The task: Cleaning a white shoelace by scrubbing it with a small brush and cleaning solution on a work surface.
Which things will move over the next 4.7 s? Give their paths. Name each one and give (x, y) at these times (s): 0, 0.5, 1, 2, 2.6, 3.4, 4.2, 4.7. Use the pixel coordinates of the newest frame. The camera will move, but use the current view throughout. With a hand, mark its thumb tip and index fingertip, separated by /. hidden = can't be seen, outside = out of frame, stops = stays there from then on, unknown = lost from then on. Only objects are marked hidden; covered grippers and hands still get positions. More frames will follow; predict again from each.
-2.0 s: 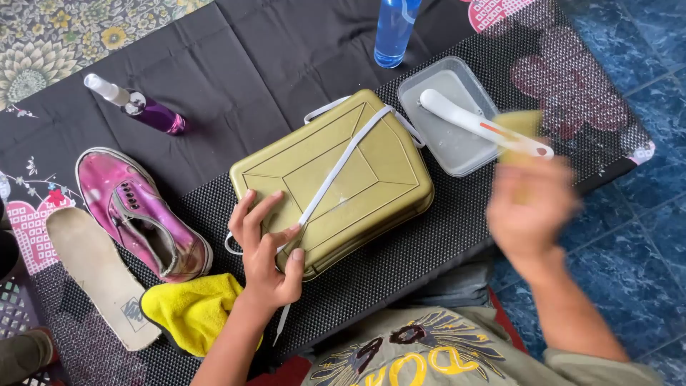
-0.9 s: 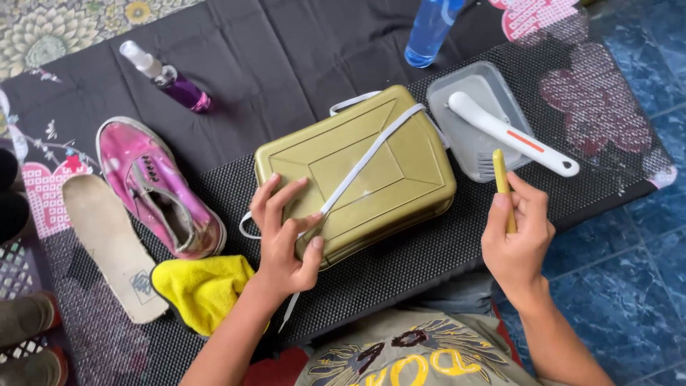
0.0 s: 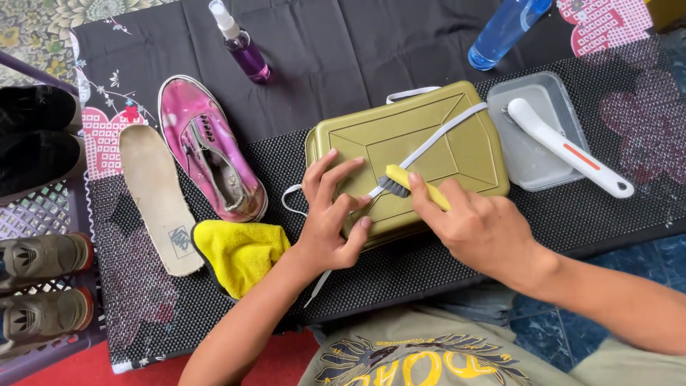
small yellow scrub brush: (415, 186) (452, 149) (417, 181) (458, 139) (418, 178) (469, 110) (471, 84) (487, 71)
right hand: (444, 197)/(417, 181) (481, 160)/(453, 142) (442, 196)/(409, 168) (481, 153)/(450, 127) (458, 186)/(415, 173) (453, 134)/(482, 102) (439, 121)/(486, 86) (453, 113)/(504, 72)

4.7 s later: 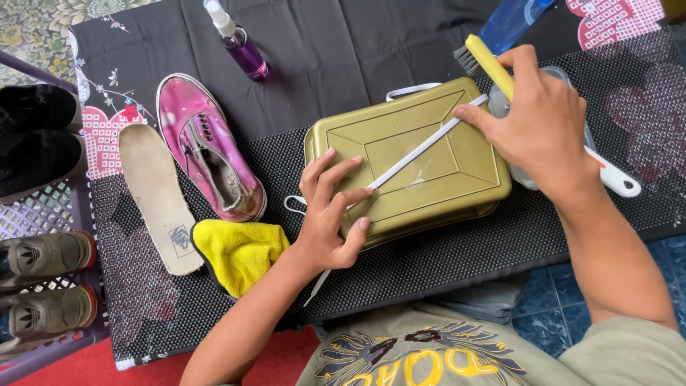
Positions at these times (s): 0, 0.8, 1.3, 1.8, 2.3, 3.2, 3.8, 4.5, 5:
small yellow scrub brush: (491, 66) (468, 85) (492, 64) (497, 64) (409, 183) (417, 174) (445, 146) (416, 180) (458, 139)
right hand: (456, 111)/(508, 68) (444, 118)/(485, 86) (459, 103)/(511, 65) (491, 85)/(512, 62) (426, 202)/(403, 175) (443, 191)/(412, 163) (473, 158)/(445, 139) (452, 191)/(414, 173) (487, 147)/(459, 132)

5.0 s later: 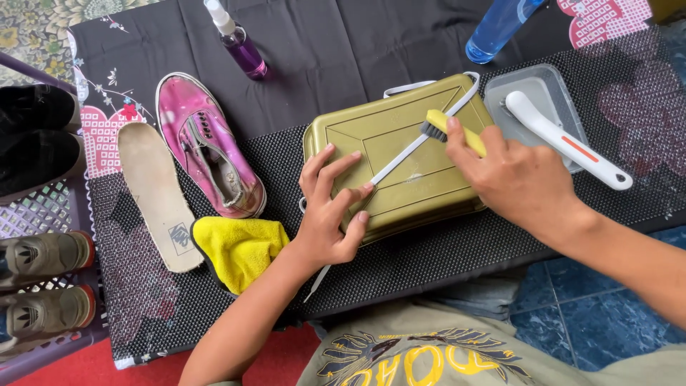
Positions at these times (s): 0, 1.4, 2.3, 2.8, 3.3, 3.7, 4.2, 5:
small yellow scrub brush: (456, 132) (454, 130) (447, 132) (406, 177) (431, 149) (445, 135) (419, 163) (412, 177)
right hand: (484, 140)/(456, 125) (480, 139)/(452, 124) (457, 140)/(450, 127) (439, 188)/(402, 169) (440, 159)/(434, 142) (474, 150)/(445, 127) (436, 172)/(418, 156) (441, 186)/(408, 167)

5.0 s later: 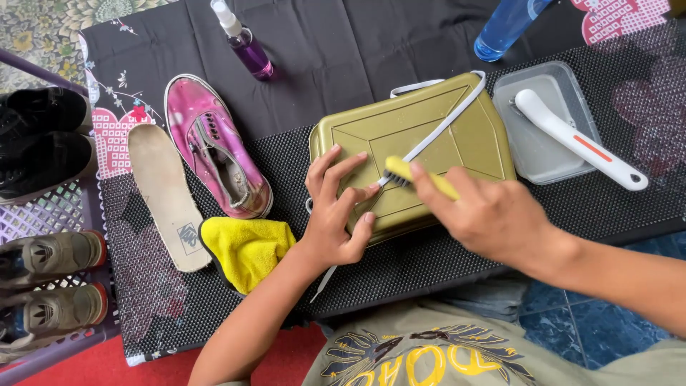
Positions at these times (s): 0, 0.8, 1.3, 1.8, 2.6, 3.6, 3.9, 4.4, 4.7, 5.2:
small yellow scrub brush: (419, 177) (461, 136) (426, 172) (469, 133) (436, 156) (426, 161) (446, 146) (422, 168) (422, 168) (452, 141)
white shoelace: (415, 151) (412, 155) (418, 150) (412, 158) (404, 165) (427, 145) (410, 161) (421, 150) (422, 148) (413, 156)
right hand: (449, 186)/(415, 167) (489, 140)/(462, 128) (460, 181)/(424, 166) (504, 144)/(467, 124) (448, 166)/(439, 150) (435, 170)/(428, 155) (467, 153)/(447, 140) (444, 181)/(418, 159) (433, 177)/(420, 162) (490, 150)/(453, 133)

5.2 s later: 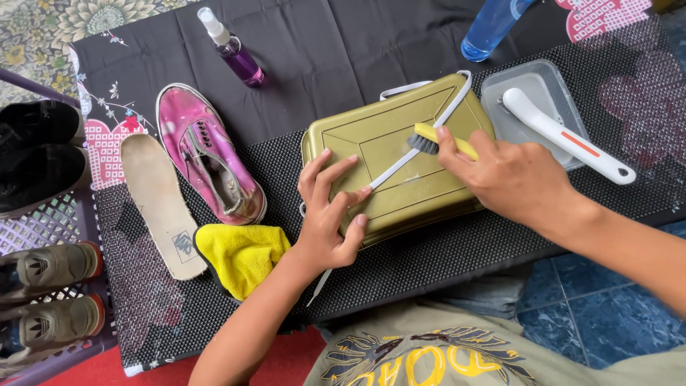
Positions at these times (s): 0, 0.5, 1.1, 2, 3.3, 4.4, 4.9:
small yellow scrub brush: (444, 142) (406, 181) (443, 137) (538, 141) (524, 137) stops
white shoelace: (405, 158) (409, 155) (405, 158) (417, 149) stops
left hand: (363, 215)/(365, 199) (362, 214)/(368, 195) (362, 214)/(367, 197) (364, 214)/(374, 193) stops
right hand: (481, 149)/(444, 133) (438, 191)/(403, 174) (481, 141)/(442, 127) (546, 158)/(546, 134) (529, 149)/(530, 139) (528, 149)/(531, 139) (526, 147)/(526, 144)

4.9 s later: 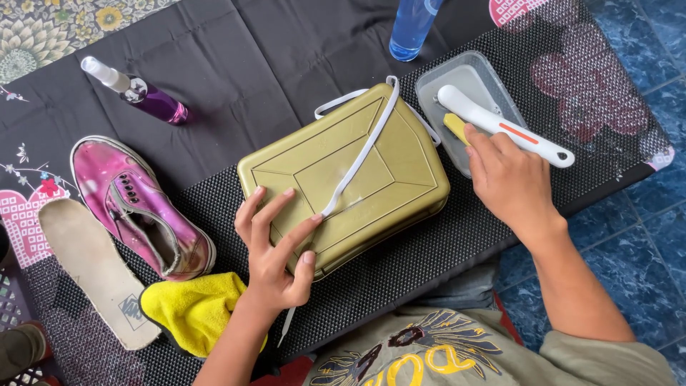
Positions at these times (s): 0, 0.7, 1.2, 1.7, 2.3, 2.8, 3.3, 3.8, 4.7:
small yellow scrub brush: (463, 133) (463, 133) (466, 131) (510, 139) (583, 154) (529, 169) (408, 120) (376, 117) (393, 95)

